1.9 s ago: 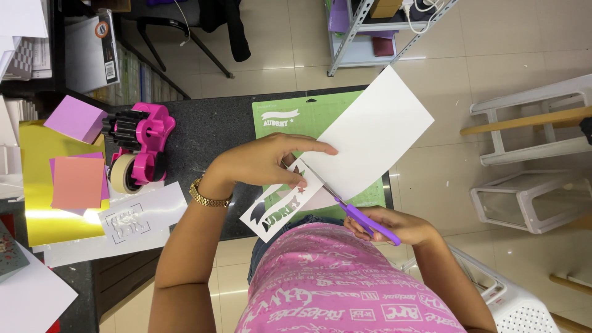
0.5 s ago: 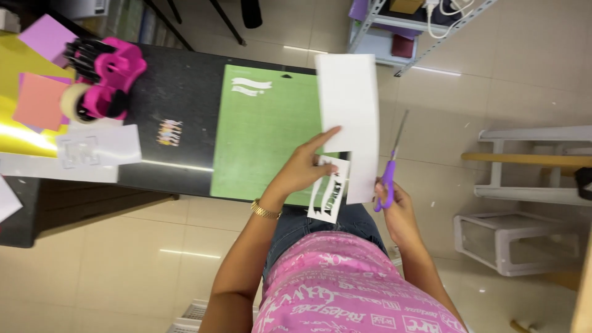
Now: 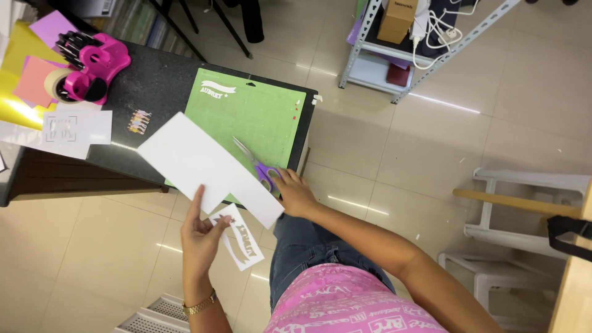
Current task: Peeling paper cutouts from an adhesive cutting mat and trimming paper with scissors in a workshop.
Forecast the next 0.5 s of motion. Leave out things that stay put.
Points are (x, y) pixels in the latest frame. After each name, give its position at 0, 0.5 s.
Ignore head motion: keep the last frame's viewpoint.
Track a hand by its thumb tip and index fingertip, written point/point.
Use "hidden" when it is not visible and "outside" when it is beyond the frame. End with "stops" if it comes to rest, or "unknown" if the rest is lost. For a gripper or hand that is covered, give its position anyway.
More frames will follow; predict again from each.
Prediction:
purple-handled scissors: (259, 166) (303, 152)
large white paper sheet: (202, 165) (389, 82)
small white paper with AUBREY cut out: (238, 238) (393, 153)
left hand: (229, 218)/(202, 187) (393, 138)/(391, 98)
right hand: (274, 200)/(271, 175) (426, 164)/(415, 160)

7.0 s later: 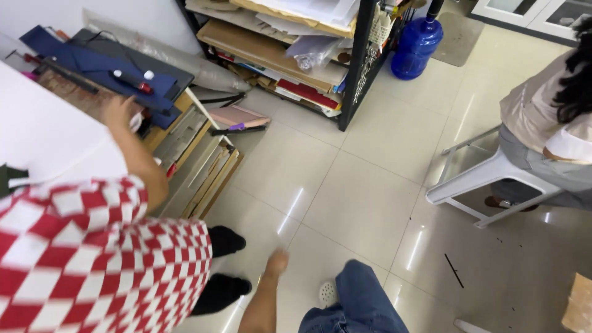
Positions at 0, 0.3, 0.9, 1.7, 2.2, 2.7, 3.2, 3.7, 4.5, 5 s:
left hand: (299, 231)/(296, 225) (330, 144)/(329, 141) (292, 79)/(295, 81) (313, 48)/(310, 58) (308, 46)/(311, 47) (314, 49)/(311, 50) (309, 50)/(307, 57) (296, 52)/(294, 51) (301, 55)/(301, 54) (301, 56)/(297, 56)

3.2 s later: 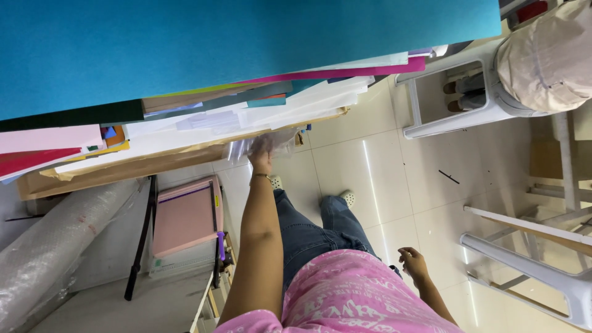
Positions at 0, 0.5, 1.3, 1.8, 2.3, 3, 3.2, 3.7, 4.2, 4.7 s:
clear plastic sheet: hidden hidden hidden hidden (261, 175) (277, 184) (289, 182) (300, 182) (313, 179) (269, 173)
left hand: (266, 135)/(262, 137) (249, 146)/(244, 146) (251, 139)/(250, 139) (252, 141)/(247, 143) (249, 189)/(250, 186) (256, 208)/(255, 209) (262, 212)/(261, 214) (302, 229)/(301, 228) (293, 198)/(292, 192) (261, 165)/(272, 141)
right hand: (401, 250)/(397, 251) (397, 259)/(393, 260) (395, 255)/(392, 256) (391, 249)/(388, 250) (362, 216)/(360, 217) (360, 215)/(358, 215) (341, 201)/(336, 204) (309, 189)/(302, 188) (323, 185)/(324, 179) (278, 180)/(275, 175)

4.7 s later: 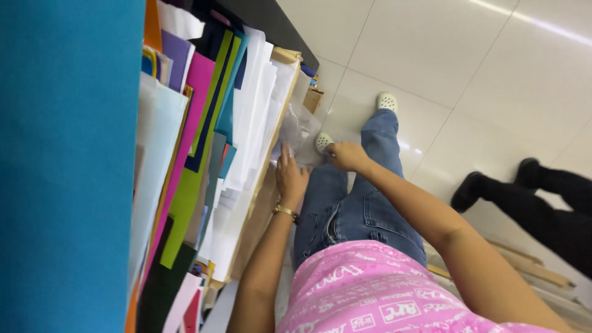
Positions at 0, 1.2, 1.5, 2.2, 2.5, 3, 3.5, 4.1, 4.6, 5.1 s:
clear plastic sheet: (319, 159) hidden hidden hidden (299, 165) (300, 167) (303, 162) (434, 161) outside outside
left hand: (302, 170)/(288, 146) (311, 178)/(321, 164) (300, 158)/(306, 147) (296, 140)/(284, 122) (296, 140)/(295, 127) (292, 143)/(291, 128) (293, 124)/(283, 107) (292, 136)/(290, 123) (502, 151)/(496, 143) outside
right hand: (330, 157)/(325, 153) (298, 124)/(298, 127) (300, 128)/(299, 126) (292, 132)/(291, 128) (288, 128)/(287, 130) (291, 129)/(291, 129) (314, 145)/(313, 146) (458, 165)/(452, 168) outside outside

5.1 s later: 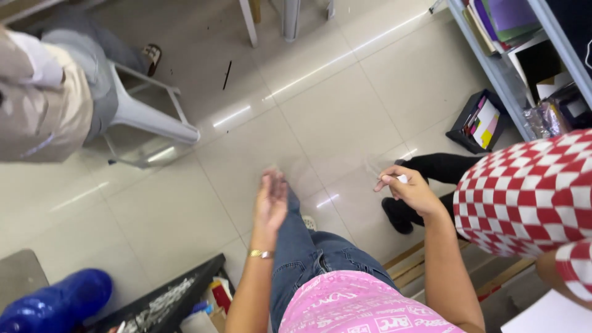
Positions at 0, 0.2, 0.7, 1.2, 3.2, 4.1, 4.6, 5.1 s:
clear plastic sheet: (328, 178) (306, 129) outside outside hidden hidden outside outside
left hand: (267, 177)/(267, 171) (211, 134)/(211, 129) outside outside outside outside outside outside
right hand: (385, 177)/(379, 178) (390, 116)/(384, 118) (480, 39)/(473, 39) outside unknown

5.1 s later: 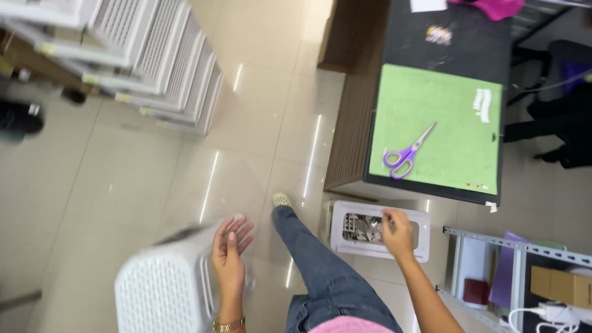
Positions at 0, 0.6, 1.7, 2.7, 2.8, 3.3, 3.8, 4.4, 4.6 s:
purple-handled scissors: (409, 153) (410, 151) (357, 163) (376, 121) (377, 122) (375, 130) (372, 126) (369, 126) (377, 124)
clear plastic sheet: (239, 199) (324, 35) (389, 112) (403, 120) stops
left hand: (230, 236)/(232, 222) (291, 29)/(292, 17) (365, 45)/(359, 58) (372, 48)/(378, 53) (373, 49)/(379, 54) (374, 55)/(379, 60) stops
right hand: (385, 219)/(382, 215) (394, 155)/(402, 154) (352, 152)/(358, 157) (376, 110)/(367, 113) (375, 112)/(367, 114) (372, 121)/(369, 123) (369, 118)/(365, 119) (362, 115)/(367, 120) (373, 114)/(373, 116)

